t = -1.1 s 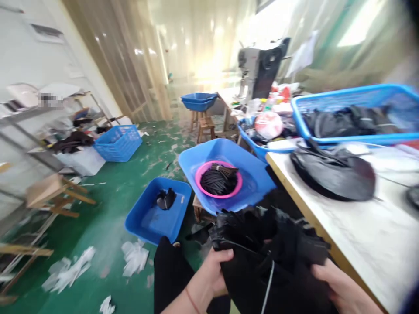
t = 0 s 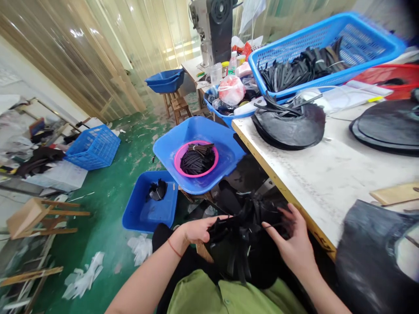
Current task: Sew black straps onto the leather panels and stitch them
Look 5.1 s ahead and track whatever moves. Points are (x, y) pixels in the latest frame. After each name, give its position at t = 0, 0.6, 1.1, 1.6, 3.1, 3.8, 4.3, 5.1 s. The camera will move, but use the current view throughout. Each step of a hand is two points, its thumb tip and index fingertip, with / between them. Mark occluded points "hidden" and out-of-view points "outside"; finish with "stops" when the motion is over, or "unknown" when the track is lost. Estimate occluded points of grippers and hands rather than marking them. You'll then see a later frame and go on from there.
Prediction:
bundle of black leather panels with straps: (247, 244) (238, 245) (239, 235) (236, 230) (239, 229) (248, 232) (248, 231) (243, 230)
white tie string: hidden hidden (245, 256) (242, 251) (240, 254) (245, 245) stops
left hand: (215, 236)/(236, 225) (216, 224)/(231, 240) (234, 226)/(213, 194) (222, 217)/(208, 200) (233, 212)/(229, 207) (240, 213)/(231, 205) (237, 214)/(230, 204) (234, 214)/(227, 205)
right hand: (267, 223)/(280, 204) (243, 244)/(223, 217) (238, 222)/(238, 220) (234, 216)/(238, 204) (249, 223)/(248, 231) (261, 211)/(278, 206) (268, 213)/(269, 210) (250, 213)/(252, 220)

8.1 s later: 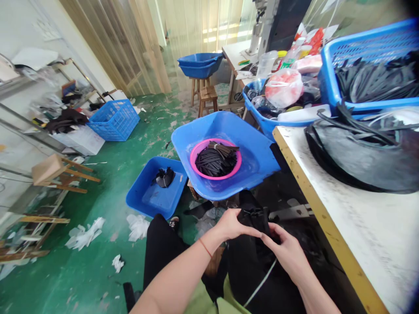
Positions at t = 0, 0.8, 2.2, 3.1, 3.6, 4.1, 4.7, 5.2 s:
bundle of black leather panels with straps: (257, 249) (260, 252) (259, 261) (266, 264) (268, 265) (269, 269) (273, 275) (273, 283)
white tie string: (262, 282) (263, 282) (266, 283) (279, 280) (263, 299) (262, 303) (270, 294) (279, 256)
left hand: (265, 237)/(255, 222) (257, 236)/(255, 225) (252, 287)/(248, 268) (267, 302)/(264, 281) (274, 295)/(277, 270) (274, 307)/(275, 274) (273, 281)/(266, 275) (302, 308)/(276, 267)
right hand: (260, 232)/(260, 225) (261, 232)/(261, 228) (267, 234)/(267, 232) (272, 239)/(272, 238) (269, 242)/(269, 242) (276, 249)/(273, 240) (280, 257)/(287, 271) (285, 262)/(289, 273)

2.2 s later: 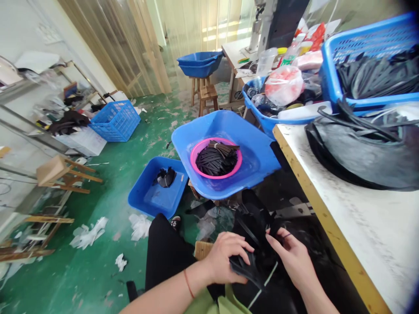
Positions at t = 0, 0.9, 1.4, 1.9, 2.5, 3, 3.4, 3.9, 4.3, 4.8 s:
bundle of black leather panels with straps: (259, 260) (265, 263) (268, 263) (269, 267) (272, 273) (272, 282) (271, 280) (263, 270) stops
single black leather panel with straps: hidden hidden hidden hidden hidden hidden hidden (301, 302) (279, 288) (307, 311)
white tie string: (265, 282) (278, 278) (262, 296) (261, 301) (269, 292) (279, 255) (271, 266) (269, 260) (271, 260) (275, 261)
left hand: (252, 285)/(247, 266) (266, 300)/(263, 279) (273, 293)/(276, 269) (272, 305)/(275, 272) (272, 279)/(265, 273) (301, 306)/(276, 265) (274, 276)/(261, 270) (264, 265)/(257, 263) unknown
right hand: (266, 233)/(266, 231) (272, 237)/(272, 237) (269, 241)/(269, 241) (276, 248)/(273, 239) (279, 256)/(286, 270) (285, 261)/(288, 271) (296, 288)/(316, 265) (308, 304)/(308, 298) (286, 313)/(270, 297) (301, 308)/(309, 296)

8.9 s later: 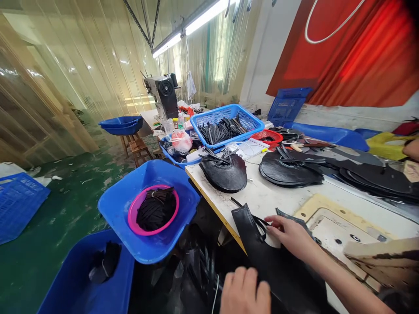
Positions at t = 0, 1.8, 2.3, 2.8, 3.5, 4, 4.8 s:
bundle of black leather panels with straps: (206, 283) (216, 301) outside (206, 303) outside (218, 312) (305, 224)
white tie string: (216, 293) (214, 308) outside (216, 306) (203, 255) hidden hidden

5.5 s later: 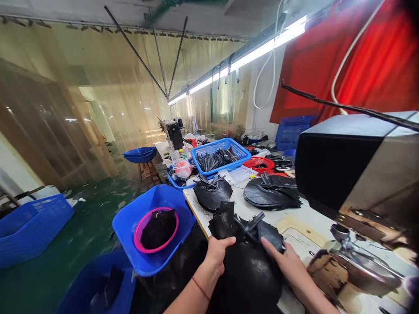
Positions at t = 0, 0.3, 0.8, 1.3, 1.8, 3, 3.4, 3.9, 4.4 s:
bundle of black leather panels with straps: (249, 262) (240, 258) (237, 244) (232, 236) (236, 232) (232, 229) (237, 229) (232, 225) (230, 227)
left hand: (238, 239)/(232, 231) (236, 242)/(229, 228) (229, 237)/(232, 227) (223, 222)/(228, 223) (215, 226)/(221, 221) (225, 229)/(242, 228) (228, 231)/(241, 228) (224, 227)/(225, 216) (225, 226)/(226, 217)
right hand: (262, 236)/(271, 236) (246, 243)/(251, 239) (237, 226)/(237, 211) (260, 221)/(275, 217) (254, 218)/(251, 219) (242, 213)/(237, 203) (245, 227)/(242, 203) (234, 207)/(236, 210) (236, 201)/(235, 210)

